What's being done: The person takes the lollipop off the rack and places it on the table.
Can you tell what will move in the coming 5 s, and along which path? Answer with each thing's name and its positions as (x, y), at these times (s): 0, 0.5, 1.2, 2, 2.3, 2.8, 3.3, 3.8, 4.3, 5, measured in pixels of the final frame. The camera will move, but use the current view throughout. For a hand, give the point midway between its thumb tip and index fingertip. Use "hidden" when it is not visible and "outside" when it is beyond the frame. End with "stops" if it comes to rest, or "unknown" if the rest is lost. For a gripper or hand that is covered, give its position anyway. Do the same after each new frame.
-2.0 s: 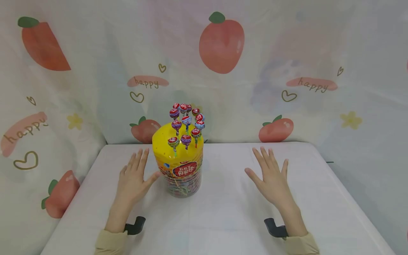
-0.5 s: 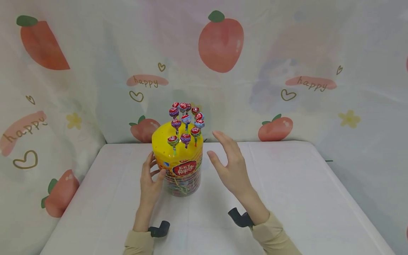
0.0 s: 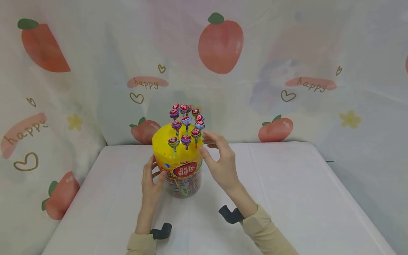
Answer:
green lollipop with red stick: (196, 135) (195, 135) (197, 132) (220, 140) (222, 147) (222, 151) (219, 158) (220, 163) stops
right hand: (209, 141) (203, 137) (206, 134) (227, 142) (230, 149) (230, 153) (227, 160) (229, 166) (228, 168) (229, 163)

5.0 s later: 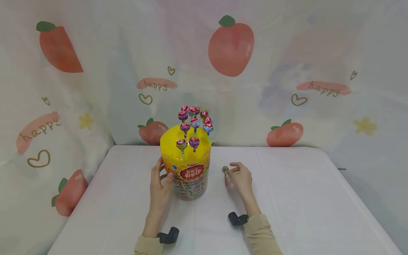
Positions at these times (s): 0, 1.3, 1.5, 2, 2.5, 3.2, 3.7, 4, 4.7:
purple lollipop with yellow stick: (194, 143) (194, 143) (194, 143) (194, 143) (195, 141) (203, 139) (220, 146) (228, 151) (236, 154)
right hand: (236, 167) (218, 151) (210, 150) (203, 147) (204, 145) (212, 143) (229, 149) (235, 154) (244, 157)

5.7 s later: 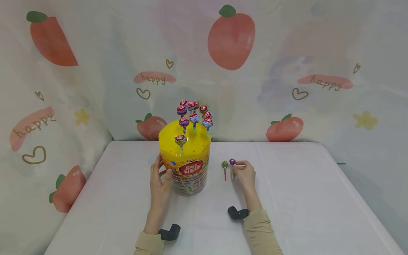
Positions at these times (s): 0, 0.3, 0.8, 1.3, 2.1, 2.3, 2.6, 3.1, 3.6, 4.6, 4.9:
right hand: (242, 166) (242, 167) (242, 168) (243, 167) (236, 157) (231, 157) (221, 155) (200, 149) (191, 144) (190, 140) (194, 138)

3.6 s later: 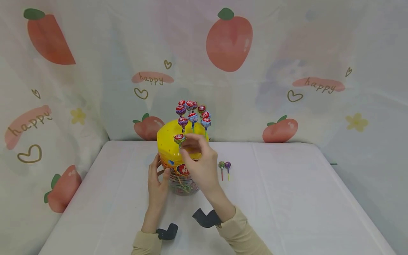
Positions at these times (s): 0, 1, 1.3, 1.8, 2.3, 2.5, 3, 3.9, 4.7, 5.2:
green lollipop with green stick: (180, 140) (180, 137) (184, 135) (208, 143) (226, 149) (231, 149) (237, 153) (237, 164) (234, 166) (234, 166)
right hand: (190, 143) (189, 139) (193, 137) (215, 143) (233, 151) (238, 151) (245, 154) (246, 165) stops

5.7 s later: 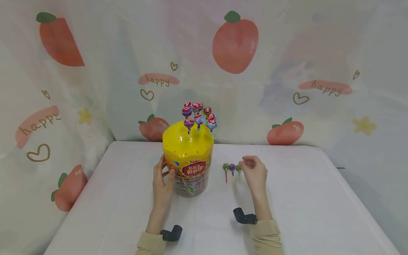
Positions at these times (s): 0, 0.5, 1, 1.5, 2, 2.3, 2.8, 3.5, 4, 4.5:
light blue lollipop: (212, 125) (212, 125) (212, 125) (212, 125) (211, 125) (211, 125) (212, 123) (224, 134) (233, 147) (240, 151)
right hand: (248, 160) (246, 151) (235, 140) (225, 132) (220, 130) (219, 129) (220, 127) (231, 138) (239, 150) (248, 155)

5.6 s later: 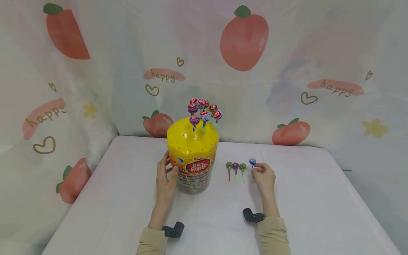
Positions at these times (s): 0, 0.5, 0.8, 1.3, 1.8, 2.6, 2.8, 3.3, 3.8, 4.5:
right hand: (260, 166) (259, 170) (259, 170) (260, 171) (265, 167) (259, 153) (254, 148) (244, 136) (230, 125) (225, 120)

